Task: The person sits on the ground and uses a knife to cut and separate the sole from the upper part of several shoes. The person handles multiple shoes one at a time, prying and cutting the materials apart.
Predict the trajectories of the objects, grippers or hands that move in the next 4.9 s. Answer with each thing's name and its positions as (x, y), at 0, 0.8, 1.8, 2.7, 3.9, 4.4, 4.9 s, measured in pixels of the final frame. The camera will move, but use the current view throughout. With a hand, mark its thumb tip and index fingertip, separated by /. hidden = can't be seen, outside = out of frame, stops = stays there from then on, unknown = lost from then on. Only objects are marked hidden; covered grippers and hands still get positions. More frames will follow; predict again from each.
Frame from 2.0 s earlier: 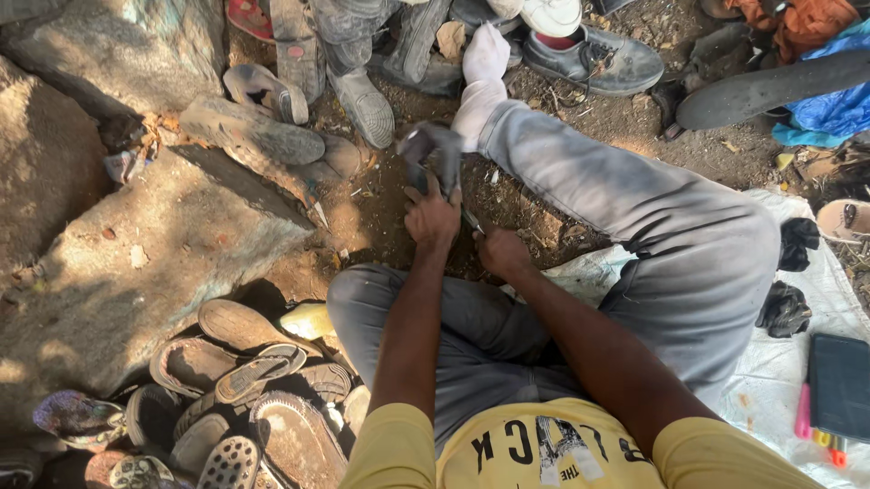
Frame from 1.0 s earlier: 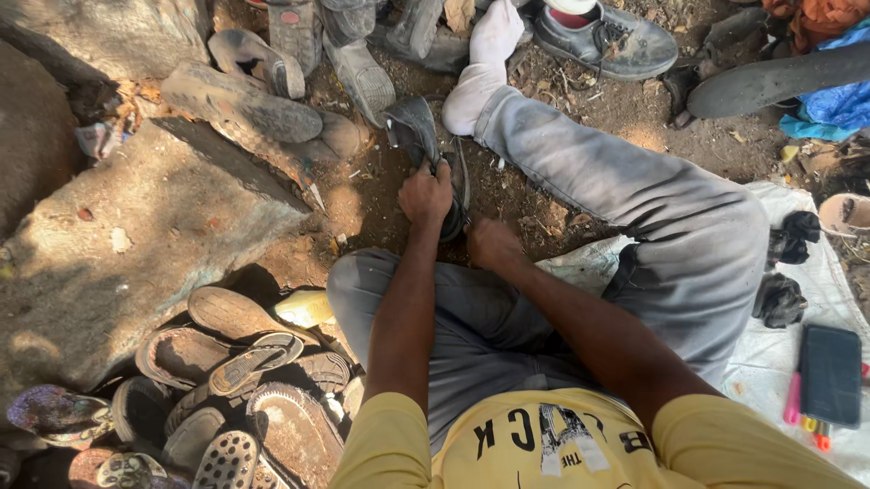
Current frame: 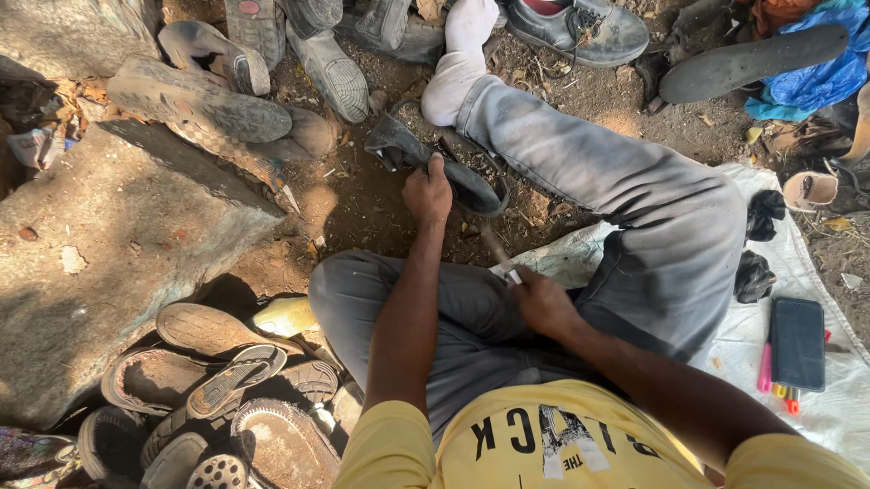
knife: (500, 257) (476, 228) (464, 187) (405, 168) (492, 211) (486, 189) (493, 183)
dark worn shoe (upper): (435, 163) (425, 172) (384, 197) (376, 209) (402, 202) (386, 175) hidden
dark dirt-caked shoe sole: (465, 163) (454, 162) (437, 147) stops
left hand: (437, 156)/(439, 175) (419, 163)/(427, 185) (407, 162)/(385, 164) (397, 164)/(389, 167) (435, 170)/(402, 161) (378, 150)/(365, 151) outside
right hand: (508, 283)/(510, 271) (469, 242)/(479, 229) (470, 202)/(469, 184) (433, 178)/(436, 176) (501, 223)/(498, 208) (510, 211)/(504, 189) (530, 199)/(528, 191)

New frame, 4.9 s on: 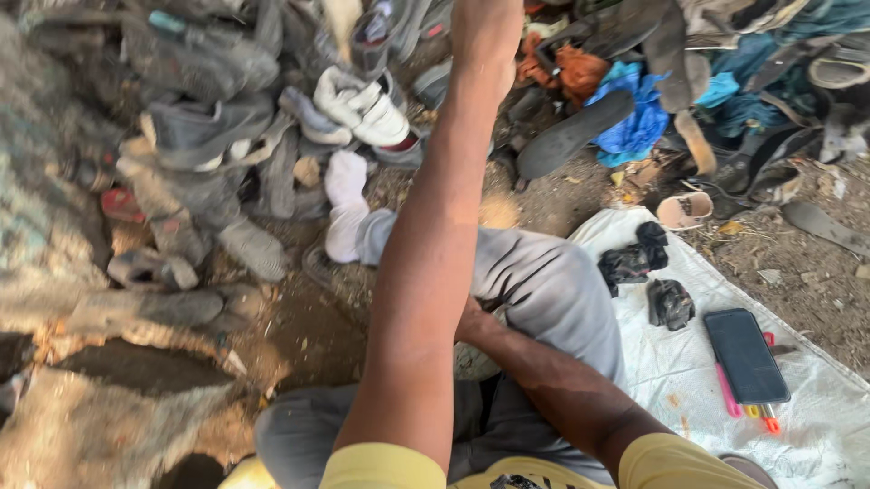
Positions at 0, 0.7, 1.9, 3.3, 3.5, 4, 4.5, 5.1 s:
knife: (383, 315) (391, 304) (382, 316) (371, 331) (357, 321) (329, 319) (339, 329) (351, 342)
dark dirt-caked shoe sole: (333, 276) (342, 300) hidden hidden hidden hidden hidden hidden
checkered slip-on shoe (upper): hidden hidden (201, 344) (305, 318) (296, 325) (292, 319) (294, 319) (298, 321)
left hand: outside (344, 322)/(341, 331) (228, 324)/(207, 356) (340, 337)/(339, 334) (339, 338)/(332, 337) (339, 340)/(334, 340) (318, 328)/(314, 329) (324, 330)/(319, 329)
right hand: (422, 316)/(422, 307) (416, 318)/(418, 315) (398, 326)/(393, 306) (392, 349)/(386, 327) (381, 338)/(382, 319) (348, 323)/(352, 317) (382, 361)/(374, 341) (354, 348)/(356, 339)

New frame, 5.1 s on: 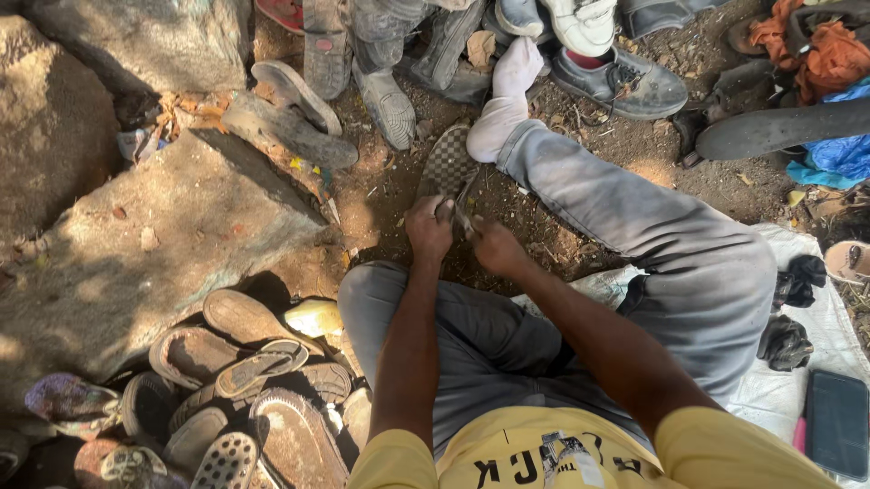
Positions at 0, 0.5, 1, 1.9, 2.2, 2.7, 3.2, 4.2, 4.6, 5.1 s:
knife: (465, 224) (479, 249) (485, 261) (489, 262) (487, 270) (489, 261) (491, 252) (476, 199) (472, 212) (467, 240)
checkered slip-on shoe (upper): (446, 177) (453, 171) (454, 175) (474, 176) (475, 179) (491, 175) (485, 183) (422, 202) stops
left hand: (448, 199)/(442, 196) (469, 202)/(466, 197) (472, 206)/(475, 202) (477, 212)/(480, 208) (480, 206)/(486, 204) (505, 193)/(510, 194) (479, 230)/(488, 216) (463, 180)/(455, 177) (454, 180)/(448, 178) (437, 174)/(430, 173)
right hand: (469, 231)/(468, 224) (475, 258)/(479, 250) (491, 281)/(492, 267) (488, 272)/(490, 253) (483, 283)/(481, 270) (474, 250)/(473, 247) (486, 262)/(487, 261) (476, 208)/(478, 192) (474, 223)/(477, 215) (473, 261)/(483, 241)

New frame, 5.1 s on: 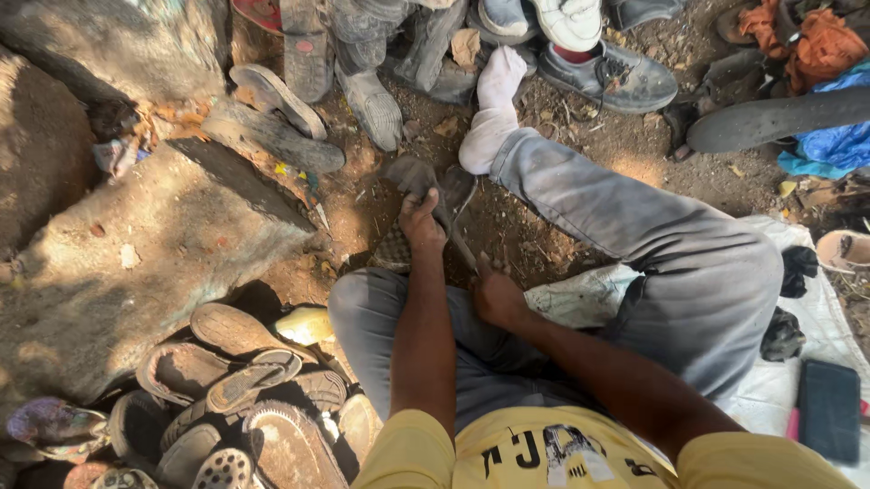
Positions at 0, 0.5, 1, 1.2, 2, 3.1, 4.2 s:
knife: (464, 251) (475, 221) (473, 204) (464, 201) (467, 232) (485, 229) (480, 232)
checkered slip-on shoe (upper): (413, 215) (425, 206) (445, 201) (439, 198) (437, 206) (434, 173) (429, 175)
white-edged shoe sole: (458, 193) hidden hidden hidden (452, 198) hidden (440, 158)
left hand: (430, 184)/(423, 184) (442, 166)/(435, 167) (454, 189)/(444, 173) (441, 184)/(438, 175) (435, 187)/(430, 182) (461, 197)/(454, 209) (450, 184)/(451, 198)
right hand: (471, 272)/(480, 251) (475, 232)/(480, 222) (479, 218)/(476, 201) (466, 208)/(466, 196) (475, 251)/(479, 239) (507, 261)/(507, 248) (485, 247)/(491, 231)

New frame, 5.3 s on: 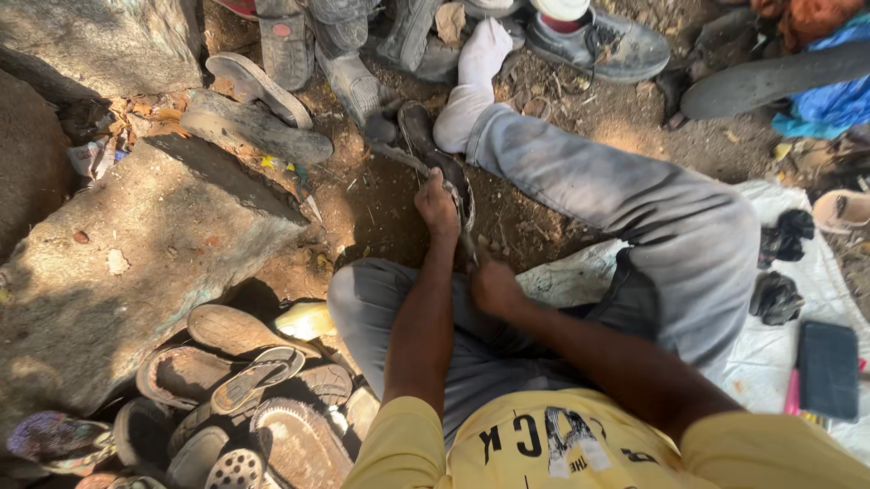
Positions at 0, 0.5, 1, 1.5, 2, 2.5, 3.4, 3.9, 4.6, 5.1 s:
knife: (470, 249) (479, 245) (466, 227) (461, 211) (456, 193) (394, 150) (435, 189) (428, 170) (444, 200) (437, 206)
checkered slip-on shoe (upper): (424, 174) (426, 180) (400, 199) (413, 185) (399, 187) (392, 184) (392, 193) (389, 211) (397, 221) (404, 235)
white-edged shoe sole: (439, 160) (445, 168) (443, 182) (439, 174) (424, 167) (428, 165) (444, 171) stops
left hand: (434, 171)/(442, 193) (423, 176)/(432, 189) (408, 207)/(409, 224) (430, 200)/(402, 190) (401, 175)/(376, 176) (406, 164)/(401, 166) (418, 181)/(412, 187) (410, 177)/(402, 182) (402, 195)/(395, 203) (443, 223)/(421, 228)
right hand: (471, 262)/(481, 244) (479, 267)/(490, 253) (475, 260)/(484, 252) (481, 268)/(485, 238) (476, 223)/(475, 198) (424, 170)/(413, 149) (467, 224)/(449, 189) (458, 204)/(442, 174) (468, 225)/(458, 199) (460, 220)/(448, 198)

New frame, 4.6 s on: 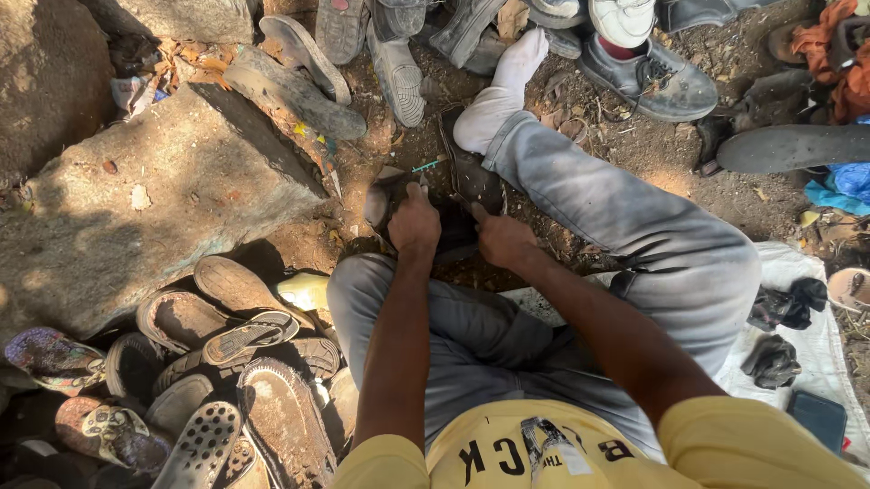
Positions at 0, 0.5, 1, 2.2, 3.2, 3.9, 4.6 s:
knife: (465, 204) (457, 209) (489, 244) (520, 208) hidden hidden (521, 210)
checkered slip-on shoe (upper): (415, 215) (418, 230) (419, 236) (464, 329) (385, 191) hidden hidden
left hand: (425, 190)/(416, 196) (460, 227)/(436, 226) (463, 245)/(446, 247) (498, 306)/(482, 309) (389, 192)/(377, 194) (642, 113)/(610, 78) (447, 220)/(445, 230)
right hand: (483, 234)/(479, 206) (477, 228)/(470, 203) (520, 265)/(497, 228) (564, 242)/(551, 213) (514, 247)/(503, 225) (522, 254)/(522, 253) (539, 233)/(537, 220)

